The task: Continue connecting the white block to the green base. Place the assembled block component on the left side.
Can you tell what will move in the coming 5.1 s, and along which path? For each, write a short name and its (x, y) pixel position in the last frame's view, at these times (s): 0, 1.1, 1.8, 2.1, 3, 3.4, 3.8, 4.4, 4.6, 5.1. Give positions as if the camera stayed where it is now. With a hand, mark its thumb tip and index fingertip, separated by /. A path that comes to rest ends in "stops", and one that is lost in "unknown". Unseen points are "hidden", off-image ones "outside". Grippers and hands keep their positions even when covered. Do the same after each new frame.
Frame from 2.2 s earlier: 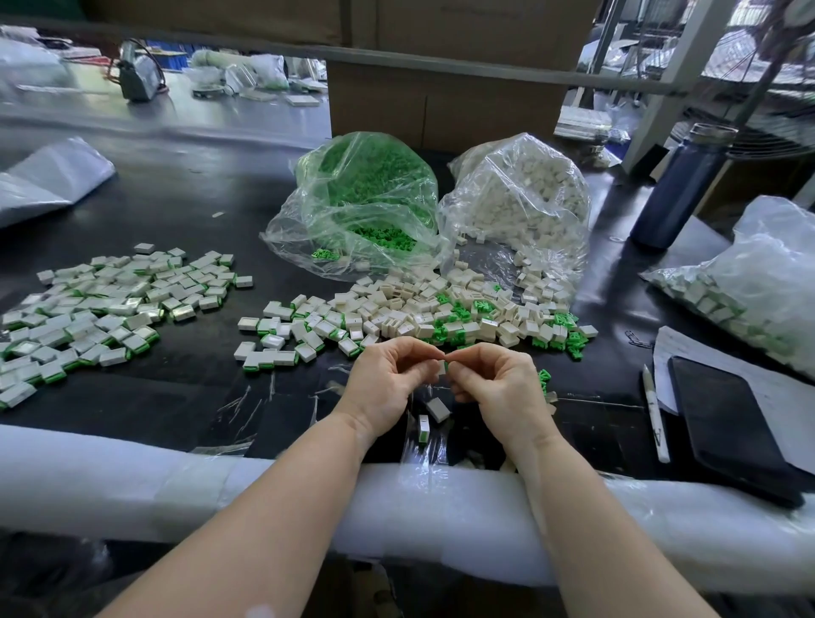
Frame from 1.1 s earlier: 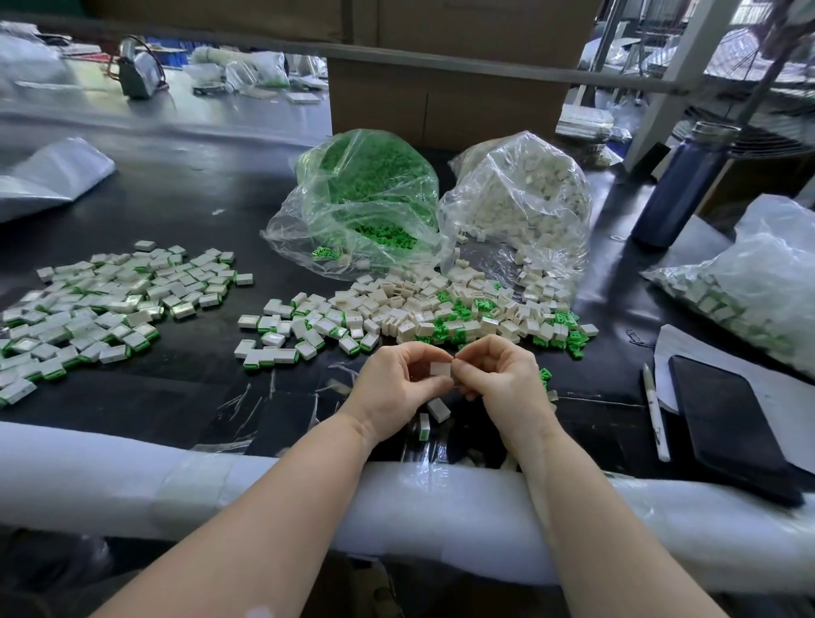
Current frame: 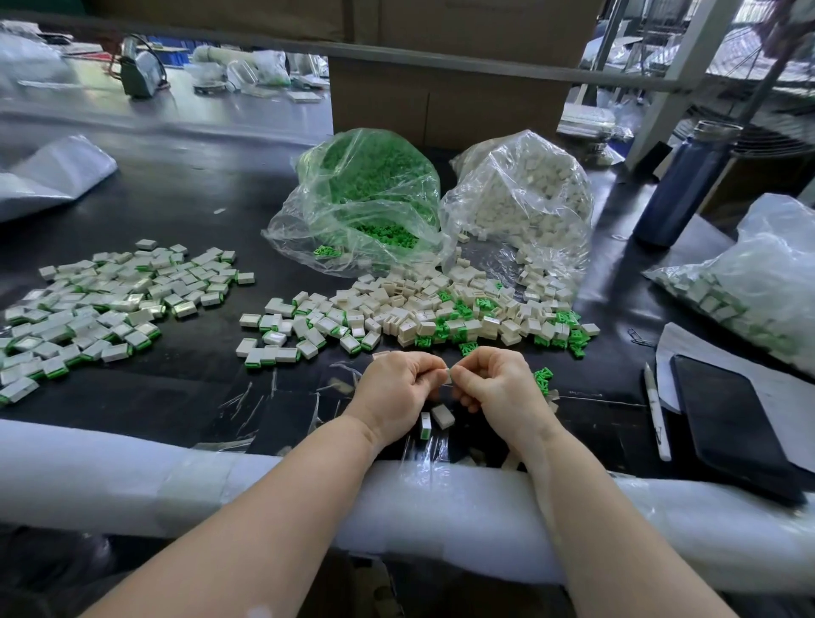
white plastic block: (444, 375) hidden hidden hidden hidden hidden hidden hidden hidden (438, 355)
green plastic base: (450, 373) hidden hidden hidden hidden hidden hidden hidden hidden (441, 351)
left hand: (445, 370)/(454, 375) (456, 368)/(463, 359) (451, 381)/(466, 372) (456, 382)/(468, 374) (454, 384)/(464, 376) (455, 382)/(465, 375) (453, 381)/(465, 373) (459, 381)/(471, 372) (458, 367)/(463, 364) (442, 356)/(449, 346)
right hand: (448, 368)/(449, 377) (443, 345)/(424, 366) (443, 357)/(430, 373) (443, 357)/(430, 376) (444, 357)/(431, 378) (445, 357)/(433, 380) (444, 356)/(429, 374) (446, 358)/(431, 374) (450, 341)/(432, 367) (450, 358)/(444, 348)

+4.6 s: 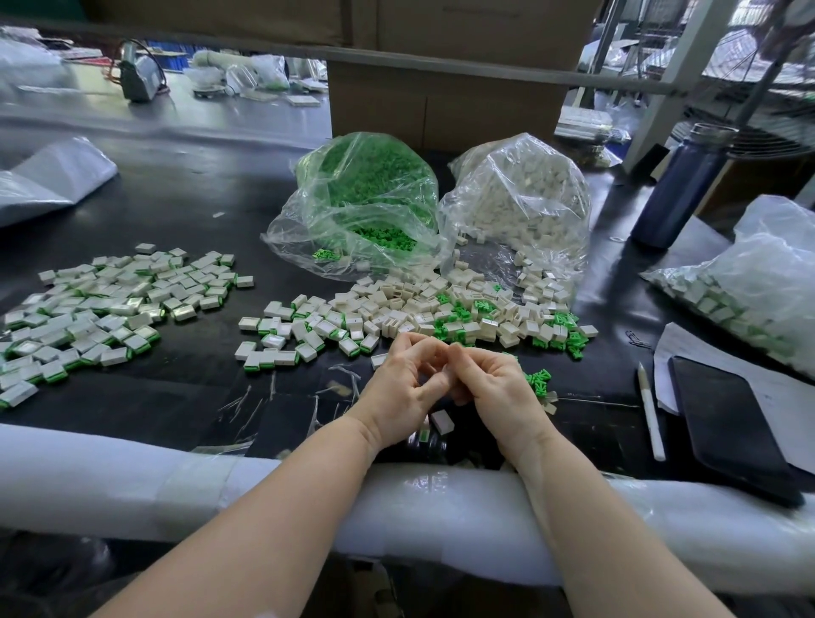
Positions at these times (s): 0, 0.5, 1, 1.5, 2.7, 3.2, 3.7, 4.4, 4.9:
white plastic block: hidden (437, 357) (432, 382) (427, 408) stops
white plastic block: hidden hidden hidden hidden (414, 353) (437, 366) (429, 370) (444, 366) (443, 371)
green plastic base: hidden hidden hidden hidden (473, 357) (458, 361) (454, 363) (451, 364) (450, 370)
left hand: (456, 370)/(461, 366) (441, 359)/(447, 348) (461, 368)/(453, 404) (415, 357)/(412, 319) (410, 343)/(412, 335) (439, 364)/(441, 355) (433, 369)/(439, 356) (444, 366)/(452, 356) (439, 367)/(450, 362)
right hand: (448, 344)/(430, 369) (448, 360)/(442, 351) (480, 344)/(476, 345) (489, 347)/(484, 347) (476, 346)/(474, 348) (455, 356)/(455, 353) (455, 362)/(451, 356) (454, 358)/(450, 355) (450, 365)/(449, 361)

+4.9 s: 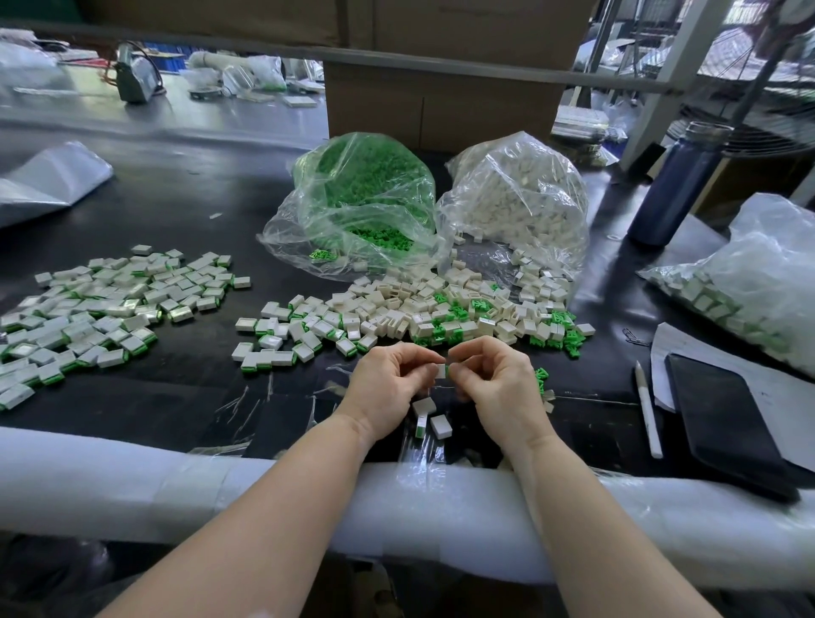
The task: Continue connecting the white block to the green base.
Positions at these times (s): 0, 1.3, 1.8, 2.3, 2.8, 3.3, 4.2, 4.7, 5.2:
left hand: (437, 366)/(447, 361) (438, 360)/(443, 372) (440, 370)/(440, 384) (441, 374)/(443, 390) (441, 371)/(443, 388) (441, 365)/(451, 379) (437, 364)/(445, 366) (439, 359)/(447, 357) (440, 359)/(445, 357)
right hand: (447, 365)/(446, 360) (446, 364)/(445, 373) (444, 372)/(446, 387) (443, 378)/(444, 389) (446, 373)/(445, 387) (446, 366)/(444, 379) (442, 362)/(441, 375) (447, 357)/(446, 369) (443, 358)/(441, 357)

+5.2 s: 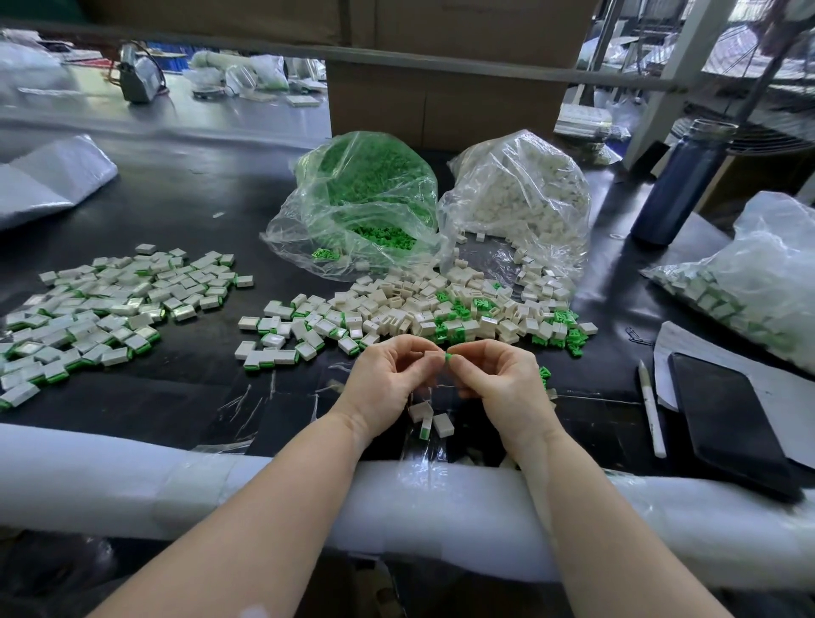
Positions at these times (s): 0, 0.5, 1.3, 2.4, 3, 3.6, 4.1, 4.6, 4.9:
white plastic block: (442, 361) (440, 364) (440, 374) (440, 377) (441, 363) (442, 375) (443, 373) (442, 362) (443, 361)
green plastic base: (447, 358) (445, 363) (443, 371) (444, 375) (447, 361) (447, 374) (448, 372) (453, 358) (450, 361)
left hand: (442, 357)/(447, 356) (437, 357)/(443, 358) (439, 363)/(443, 369) (439, 368)/(445, 374) (438, 357)/(444, 365) (442, 370)/(444, 384) (441, 366)/(446, 379) (451, 367)/(450, 354) (439, 357)/(446, 360)
right hand: (445, 357)/(443, 355) (445, 359)/(444, 370) (441, 365)/(442, 377) (445, 369)/(445, 379) (449, 358)/(444, 363) (448, 369)/(446, 380) (448, 368)/(445, 379) (453, 359)/(449, 353) (452, 356)/(447, 362)

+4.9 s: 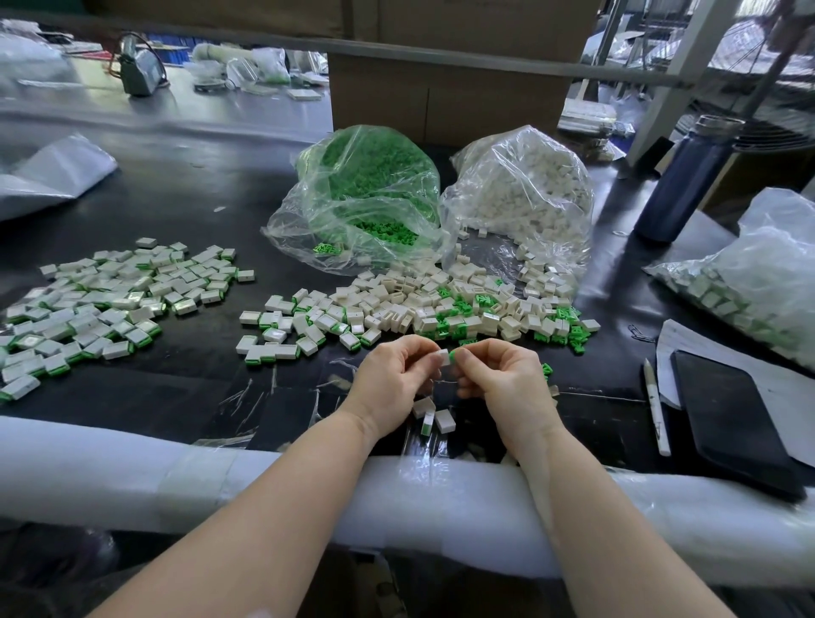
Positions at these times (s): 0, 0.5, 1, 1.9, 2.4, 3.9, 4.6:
left hand: (441, 353)/(448, 356) (443, 365)/(447, 377) (450, 360)/(456, 354) (445, 369)/(461, 360) (448, 376)/(462, 368) (447, 372)/(459, 367) (453, 358)/(457, 352)
right hand: (454, 352)/(449, 358) (449, 362)/(447, 375) (448, 352)/(451, 358) (442, 353)/(427, 366) (441, 358)/(432, 371) (440, 356)/(427, 368) (448, 341)/(435, 349)

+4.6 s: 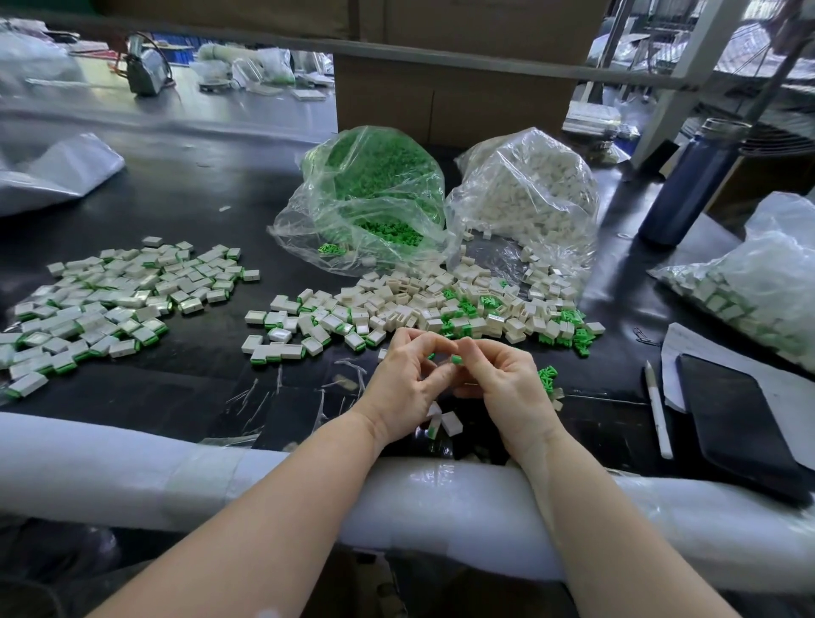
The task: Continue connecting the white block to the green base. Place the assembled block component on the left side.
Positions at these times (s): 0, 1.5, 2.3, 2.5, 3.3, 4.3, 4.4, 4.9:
white plastic block: (451, 362) (306, 326) stops
green plastic base: (456, 359) (311, 334) stops
white plastic block: (408, 343) (408, 343) (412, 357) (412, 356) (448, 363) (448, 380) (448, 381) (444, 367)
green plastic base: hidden (487, 359) (466, 364) (467, 363) (456, 357) (454, 376) (454, 377) (457, 364)
left hand: (458, 359)/(463, 354) (357, 342)/(342, 316) (413, 346)/(407, 336) (413, 346)/(404, 336) (453, 362)/(460, 353) (445, 374)/(457, 371) (446, 376)/(457, 372) (454, 372)/(459, 356)
right hand: (454, 342)/(441, 351) (502, 346)/(493, 347) (468, 358)/(469, 357) (466, 356)/(467, 354) (460, 354)/(454, 349) (451, 376)/(453, 369) (451, 377)/(454, 371) (453, 366)/(455, 360)

